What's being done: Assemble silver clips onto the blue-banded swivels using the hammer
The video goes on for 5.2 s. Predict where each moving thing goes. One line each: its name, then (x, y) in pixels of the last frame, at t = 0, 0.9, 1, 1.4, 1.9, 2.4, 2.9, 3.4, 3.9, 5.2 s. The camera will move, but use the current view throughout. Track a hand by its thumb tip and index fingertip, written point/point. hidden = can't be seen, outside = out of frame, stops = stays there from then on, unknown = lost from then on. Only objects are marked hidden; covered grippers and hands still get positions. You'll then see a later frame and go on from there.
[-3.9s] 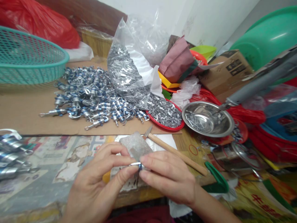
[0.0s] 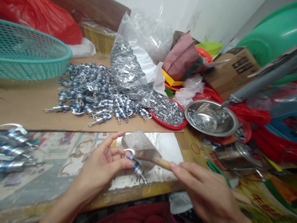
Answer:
wooden-handled hammer: hidden (156, 131) (156, 131) (156, 131) (167, 146) (175, 156) (165, 151) (174, 149) stops
blue-banded silver swivel: (136, 167) (135, 168) (136, 169) (136, 168) (136, 169) (135, 167) (135, 168) (140, 159) (140, 160) (136, 163)
left hand: (136, 161)/(125, 134) (136, 160)/(126, 134) (136, 160)/(126, 134) (136, 161)/(126, 134) (136, 161)/(126, 135) (136, 161)/(125, 134) (136, 160)/(126, 135) (136, 158)/(136, 160) (133, 160)/(137, 148) (139, 167)/(134, 149)

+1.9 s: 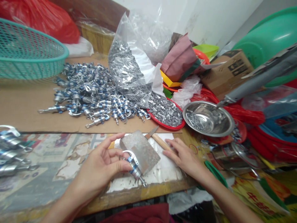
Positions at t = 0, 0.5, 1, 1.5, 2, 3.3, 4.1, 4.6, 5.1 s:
wooden-handled hammer: (166, 147) (174, 157) (164, 152) (173, 149) stops
blue-banded silver swivel: (135, 170) (135, 168) (134, 169) (140, 160) (139, 161) (136, 164) (136, 170) stops
left hand: (135, 162)/(124, 135) (135, 163)/(124, 135) (135, 162)/(125, 136) (135, 159)/(135, 161) (132, 161)/(136, 149) (138, 168)/(134, 150) (133, 161)/(125, 137) (133, 162)/(126, 139) (133, 162)/(126, 139)
right hand: (166, 149)/(164, 142) (183, 180)/(170, 160) (168, 160)/(160, 142) (166, 119)/(165, 118) (159, 123)/(157, 123) (141, 174)/(137, 169) (157, 128)/(154, 126) (142, 160)/(132, 163) (137, 161)/(134, 165)

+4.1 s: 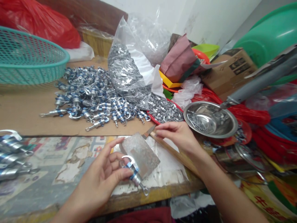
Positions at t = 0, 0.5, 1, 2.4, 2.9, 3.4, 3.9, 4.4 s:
wooden-handled hammer: (174, 152) (174, 152) (174, 152) (163, 174) (169, 148) stops
blue-banded silver swivel: (135, 174) (134, 175) (134, 175) (135, 175) (139, 168) (139, 168) (139, 169) (135, 164)
left hand: (131, 165)/(124, 140) (131, 165)/(125, 142) (131, 165)/(125, 142) (133, 166)/(123, 140) (134, 164)/(135, 166) (132, 167)/(139, 164) (132, 167)/(139, 163) (134, 166)/(141, 156)
right hand: (157, 130)/(154, 128) (140, 164)/(130, 167) (136, 164)/(132, 168) (184, 188)/(170, 169) (168, 129)/(163, 127) (170, 118)/(166, 116) (172, 115)/(169, 116) (143, 165)/(135, 171)

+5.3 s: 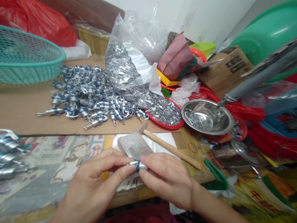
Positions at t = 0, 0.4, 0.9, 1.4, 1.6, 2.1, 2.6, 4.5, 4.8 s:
blue-banded silver swivel: (138, 165) (136, 171) (134, 173) (132, 171) (133, 172) (131, 169) (132, 169) (41, 157) (41, 157)
left hand: (132, 169)/(137, 171) (133, 166)/(137, 174) (135, 162)/(127, 143) (132, 164)/(123, 140) stops
right hand: (147, 176)/(139, 177) (146, 176)/(136, 178) (170, 120)/(166, 118) (169, 112)/(166, 110) (163, 116)/(161, 117) (136, 159)/(135, 164) (131, 160)/(124, 151) (168, 124)/(165, 122) (160, 115)/(161, 114)

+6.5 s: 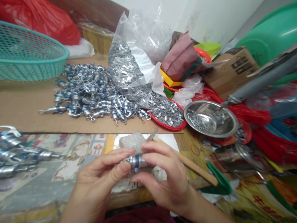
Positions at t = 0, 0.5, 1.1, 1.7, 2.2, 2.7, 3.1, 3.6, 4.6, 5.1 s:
wooden-handled hammer: (179, 156) (179, 156) (179, 156) (179, 156) (179, 156) (179, 156) (173, 155) (169, 155) (172, 149) (172, 149)
blue-banded silver swivel: (135, 162) (134, 163) (131, 170) (132, 168) (132, 168) (131, 167) (132, 168) (131, 169) (137, 164) (137, 162)
left hand: (130, 161)/(128, 157) (132, 164)/(130, 168) (130, 163)/(120, 137) (132, 164)/(123, 135) (132, 166)/(125, 136) (131, 166)/(125, 136) (132, 167)/(124, 136) (133, 166)/(125, 135) (134, 157)/(135, 162) (131, 160)/(137, 155)
right hand: (140, 173)/(139, 162) (144, 176)/(131, 178) (171, 118)/(167, 115) (169, 113)/(165, 112) (134, 153)/(133, 159) (136, 169)/(129, 173) (158, 156)/(149, 149) (175, 165)/(168, 146) (168, 122)/(164, 122) (162, 125)/(159, 124)

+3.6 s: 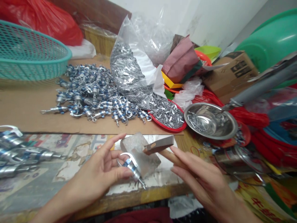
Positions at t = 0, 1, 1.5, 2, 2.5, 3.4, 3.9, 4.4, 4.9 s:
blue-banded silver swivel: (133, 169) (139, 165) (139, 163) (134, 163) (137, 161) (134, 172) stops
left hand: (135, 166)/(127, 135) (136, 158)/(137, 163) (134, 160)/(139, 156) (132, 163)/(141, 159) (132, 161)/(137, 164) (140, 171)/(128, 139) (139, 169)/(128, 138) (137, 169)/(129, 137) (137, 170)/(129, 137)
right hand: (176, 166)/(170, 147) (169, 123)/(165, 123) (164, 126)/(160, 125) (142, 164)/(134, 161) (147, 170)/(139, 167) (168, 118)/(168, 117) (150, 140)/(147, 140) (133, 160)/(128, 163) (136, 159)/(128, 161)

